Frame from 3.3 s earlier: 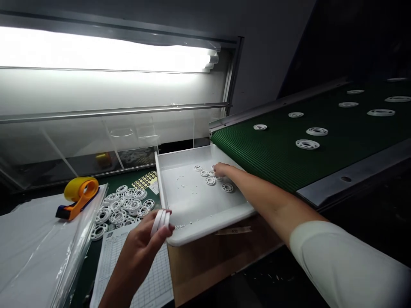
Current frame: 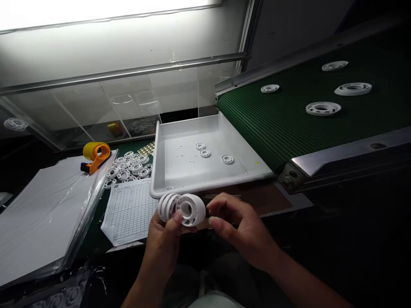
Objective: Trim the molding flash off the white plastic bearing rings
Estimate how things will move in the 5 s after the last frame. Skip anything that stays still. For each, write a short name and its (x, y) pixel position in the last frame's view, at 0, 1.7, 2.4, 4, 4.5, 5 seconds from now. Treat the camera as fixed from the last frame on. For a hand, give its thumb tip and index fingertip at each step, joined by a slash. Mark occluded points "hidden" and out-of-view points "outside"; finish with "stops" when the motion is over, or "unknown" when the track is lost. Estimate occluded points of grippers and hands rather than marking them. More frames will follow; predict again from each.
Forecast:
stack of white bearing rings: (180, 209) (199, 244) (205, 244) hidden (196, 251) (185, 252)
left hand: (185, 205)/(183, 206) (194, 262)/(206, 251) (206, 274)/(214, 249) unknown
right hand: (203, 222)/(207, 217) (201, 253)/(199, 258) (204, 259)/(205, 248) unknown

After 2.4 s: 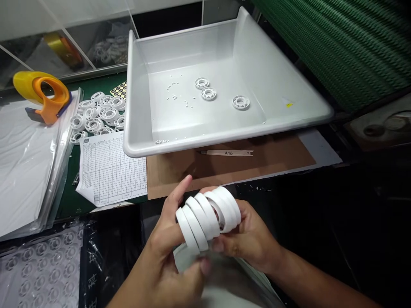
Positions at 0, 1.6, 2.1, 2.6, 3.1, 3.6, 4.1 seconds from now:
stack of white bearing rings: (207, 217) hidden (193, 229) (177, 232) (182, 239) (184, 263) (193, 238)

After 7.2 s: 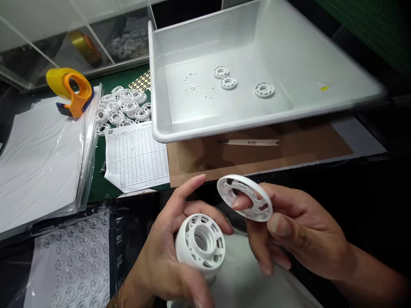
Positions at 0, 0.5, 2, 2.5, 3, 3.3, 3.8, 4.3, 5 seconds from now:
stack of white bearing rings: (200, 245) (217, 240) (196, 243) (210, 238) (214, 224) (169, 225) (166, 234) (180, 243) (182, 240)
trimming knife: (249, 142) (249, 142) (249, 142) (249, 142) (249, 142) (249, 142) (235, 140) (207, 241) (205, 233)
white bearing ring: hidden (239, 240) hidden (233, 237) hidden (203, 160) (198, 164) stops
white bearing ring: hidden hidden hidden hidden (225, 224) (167, 213) (161, 225) (185, 243) (188, 240)
left hand: (197, 302)/(203, 177) outside/(211, 179) (155, 265)/(196, 168) (198, 284)/(200, 170) (224, 255)/(213, 196) (164, 217)/(175, 189) (151, 251)/(173, 195) (191, 297)/(195, 203) (197, 285)/(198, 206)
right hand: (265, 216)/(228, 211) (230, 273)/(227, 264) (285, 281)/(240, 236) (212, 288)/(217, 275) (225, 268)/(227, 260) (204, 174)/(209, 174) (241, 146)/(229, 137) (228, 254)/(182, 204) (208, 236)/(184, 200)

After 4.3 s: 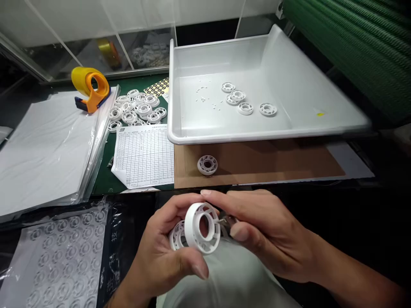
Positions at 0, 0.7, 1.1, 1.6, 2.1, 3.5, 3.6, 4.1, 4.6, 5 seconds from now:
stack of white bearing rings: (193, 231) (195, 228) (194, 224) (196, 225) (194, 220) (184, 237) (186, 232) (189, 215) (188, 217) (169, 217)
trimming knife: hidden (219, 221) (218, 218) (234, 254) (240, 241) (210, 266) (209, 261) (241, 221) (244, 221) (222, 172)
white bearing ring: (202, 227) (203, 226) (202, 220) (205, 223) (202, 217) (209, 162) stops
white bearing ring: hidden hidden hidden hidden hidden (191, 238) (191, 231) (222, 202) (225, 203) (217, 157)
white bearing ring: hidden hidden hidden hidden hidden hidden hidden (196, 214) (195, 217) (175, 216)
left hand: (204, 276)/(205, 199) (211, 265)/(208, 201) (213, 250)/(208, 204) (204, 252)/(208, 204) (202, 239)/(206, 198) (141, 218)/(185, 177) (140, 198)/(187, 177) (183, 219)/(191, 192) (174, 230)/(189, 196) (149, 222)/(173, 193)
right hand: (240, 237)/(198, 196) (217, 229)/(195, 196) (214, 222)/(194, 195) (228, 280)/(196, 224) (217, 251)/(208, 228) (193, 253)/(195, 256) (194, 247)/(196, 251) (218, 236)/(203, 227) (216, 230)/(215, 218) (223, 171)/(221, 169)

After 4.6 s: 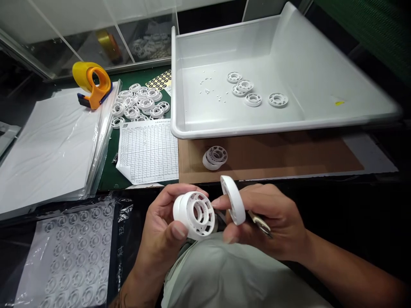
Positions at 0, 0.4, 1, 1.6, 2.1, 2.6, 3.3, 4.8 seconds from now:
stack of white bearing rings: (194, 215) (174, 214) (173, 208) (189, 223) (189, 224) (192, 223) (194, 213) (245, 215)
trimming knife: (259, 222) (231, 167) (226, 166) (207, 218) (206, 218) (222, 211) (268, 213) (283, 228)
white bearing ring: (233, 200) (222, 152) (218, 152) stops
white bearing ring: (201, 215) (180, 213) (177, 206) (196, 225) (196, 225) (197, 224) (225, 193) (246, 211)
left hand: (180, 228)/(194, 192) (153, 221)/(178, 190) (149, 196)/(181, 188) (172, 206)/(207, 200) (175, 216)/(207, 202) (171, 217)/(202, 198) (166, 206)/(204, 187) (233, 210)/(239, 201)
right hand: (225, 230)/(222, 215) (229, 166)/(227, 164) (212, 173)/(209, 157) (201, 225)/(177, 198) (202, 223)/(182, 201) (216, 217)/(190, 199) (231, 220)/(223, 208) (255, 229)/(239, 214)

